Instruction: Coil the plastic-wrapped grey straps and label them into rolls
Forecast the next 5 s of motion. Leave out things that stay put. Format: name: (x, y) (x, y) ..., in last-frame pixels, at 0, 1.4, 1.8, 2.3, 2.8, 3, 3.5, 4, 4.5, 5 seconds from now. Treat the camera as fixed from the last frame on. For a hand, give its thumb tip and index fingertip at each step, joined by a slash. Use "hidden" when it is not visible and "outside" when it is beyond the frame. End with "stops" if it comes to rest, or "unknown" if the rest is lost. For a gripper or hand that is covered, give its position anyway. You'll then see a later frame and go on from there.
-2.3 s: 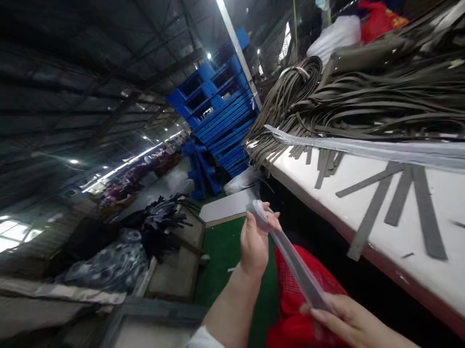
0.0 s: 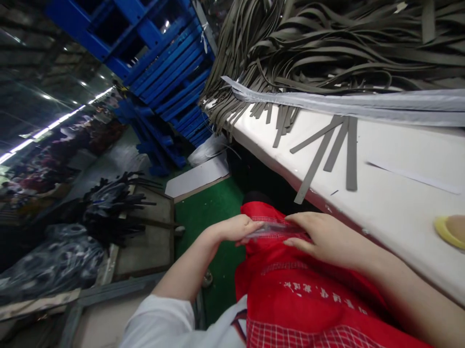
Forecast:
plastic-wrapped grey strap: (263, 229) (305, 236) (314, 261) (310, 258) (307, 261) (309, 256) (307, 259) (313, 267) (311, 262) (314, 260)
white paper label strip: (414, 177) (414, 177) (414, 177) (401, 158) (320, 251) (321, 261) (321, 258) (320, 255) (316, 244) (318, 245)
left hand: (266, 222)/(249, 243) (292, 219)/(301, 217) (321, 241)/(327, 254) (314, 234)/(323, 243) (309, 231)/(317, 241) (308, 230)/(316, 238) (310, 237)/(317, 242) (322, 248)/(319, 255) (313, 245)/(312, 253) (315, 247)/(313, 247)
right hand: (289, 238)/(285, 224) (307, 240)/(305, 236) (326, 249)/(325, 239) (422, 165)/(421, 172) (346, 252)/(350, 263) (337, 267)/(359, 285) (319, 259)/(329, 263) (319, 234)/(326, 248) (313, 240)/(317, 246) (325, 239)/(326, 254)

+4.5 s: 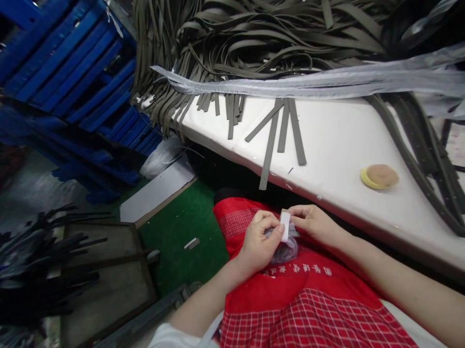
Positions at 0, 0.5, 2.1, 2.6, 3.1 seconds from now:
right hand: (281, 223)/(287, 226) (291, 219)/(294, 231) (381, 205)/(368, 186) outside outside

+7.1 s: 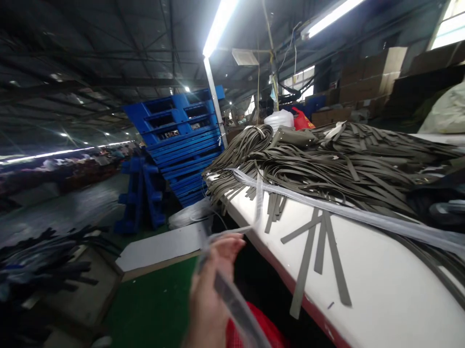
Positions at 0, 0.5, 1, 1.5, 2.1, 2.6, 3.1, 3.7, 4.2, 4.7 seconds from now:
plastic-wrapped grey strap: (225, 285) (275, 345) (282, 345) outside outside (301, 337) outside (268, 291) (296, 334) (251, 306)
left hand: (216, 254)/(235, 248) (264, 303)/(288, 345) outside outside outside (292, 330)/(301, 314) (296, 345)/outside (255, 265)/(276, 307) (296, 344)/outside (239, 284)/(265, 320)

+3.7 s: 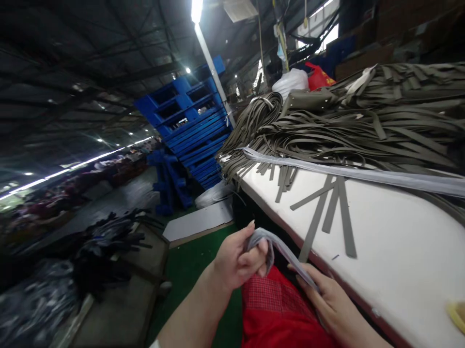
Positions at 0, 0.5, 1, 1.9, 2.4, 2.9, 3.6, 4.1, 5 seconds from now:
plastic-wrapped grey strap: (267, 242) (293, 272) (255, 253) (261, 274) (235, 228) (268, 261) (249, 258) (245, 233) (271, 302)
left hand: (254, 222)/(268, 249) (290, 277)/(291, 287) (242, 237)/(261, 259) (251, 246)/(260, 282) (216, 211)/(227, 209) (283, 281)/(274, 262) (240, 236)/(253, 252) (232, 220)/(245, 219) (276, 285)/(268, 318)
right hand: (295, 283)/(288, 275) (315, 272)/(317, 282) (286, 298)/(277, 296) (292, 294)/(281, 282) (277, 305)/(291, 327) (308, 282)/(310, 307) (294, 286)/(290, 276) (281, 301)/(293, 335) (296, 307)/(295, 312)

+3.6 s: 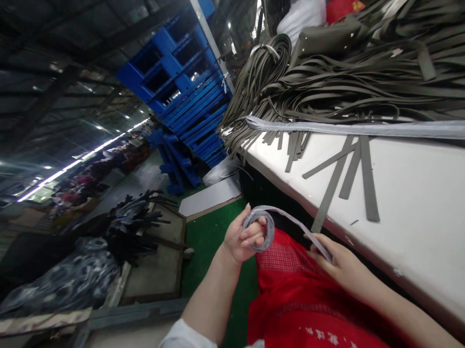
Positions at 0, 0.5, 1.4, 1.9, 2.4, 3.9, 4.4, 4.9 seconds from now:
plastic-wrapped grey strap: (260, 227) (255, 203) (285, 264) (344, 276) (356, 295) hidden (372, 306) (356, 312)
left hand: (249, 208)/(265, 222) (239, 192)/(254, 189) (290, 250)/(282, 278) (318, 238)/(337, 258) (343, 262)/(354, 267) unknown
right hand: (308, 250)/(302, 241) (297, 266)/(309, 293) (311, 268)/(309, 272) (343, 274)/(345, 280) (353, 307)/(353, 299) unknown

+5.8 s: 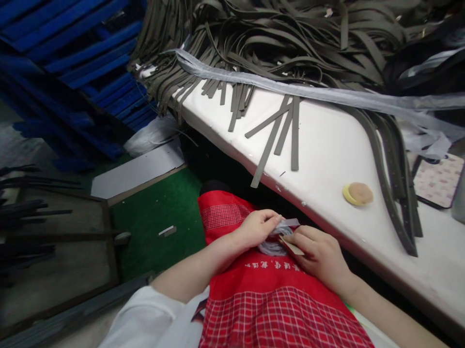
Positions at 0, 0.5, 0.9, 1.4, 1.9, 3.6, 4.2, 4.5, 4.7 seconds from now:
plastic-wrapped grey strap: (276, 240) (284, 247) (287, 246) (286, 243) (288, 242) (294, 227) (296, 215) (287, 210) (286, 211)
white paper label strip: (292, 246) (290, 236) (290, 233) (291, 232) (292, 232) (300, 227) (298, 216) (289, 211) (287, 212)
left hand: (282, 218)/(284, 224) (290, 236)/(293, 241) (289, 234)/(289, 239) (291, 233)/(287, 229) (296, 238)/(287, 228) (305, 230)/(302, 220) (301, 223)/(299, 209) (291, 218)/(291, 203) (289, 218)/(289, 203)
right hand: (288, 244)/(286, 245) (291, 226)/(294, 233) (285, 225)/(287, 234) (294, 227)/(293, 239) (290, 232)/(292, 237) outside (400, 219)/(395, 226) (301, 221)/(302, 230) (296, 218)/(299, 230)

